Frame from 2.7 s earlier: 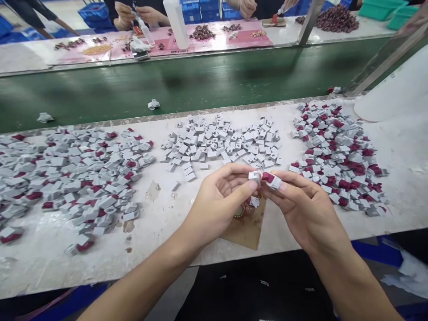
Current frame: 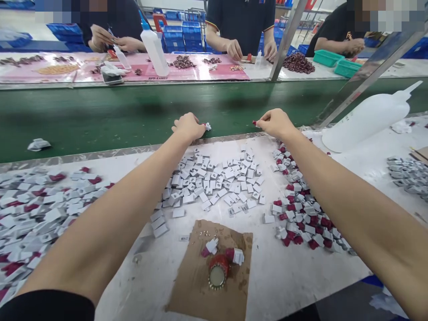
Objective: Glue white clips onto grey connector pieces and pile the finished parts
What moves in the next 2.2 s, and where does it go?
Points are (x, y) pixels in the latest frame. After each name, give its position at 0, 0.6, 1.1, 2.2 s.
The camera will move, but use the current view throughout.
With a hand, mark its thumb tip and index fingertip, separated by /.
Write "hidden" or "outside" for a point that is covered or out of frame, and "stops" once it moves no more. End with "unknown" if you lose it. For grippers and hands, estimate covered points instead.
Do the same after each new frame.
grey and maroon connector piece: (207, 127) (186, 134) stops
grey and maroon connector piece: (257, 123) (282, 198) (260, 307) outside
small white clip: hidden hidden (208, 192) (177, 278)
left hand: (214, 118)/(210, 111) (244, 143)/(248, 144) (213, 191)/(217, 184) (182, 283)/(183, 275)
right hand: (256, 127)/(258, 126) (280, 201)/(279, 190) (263, 286)/(258, 281) (242, 293)/(233, 297)

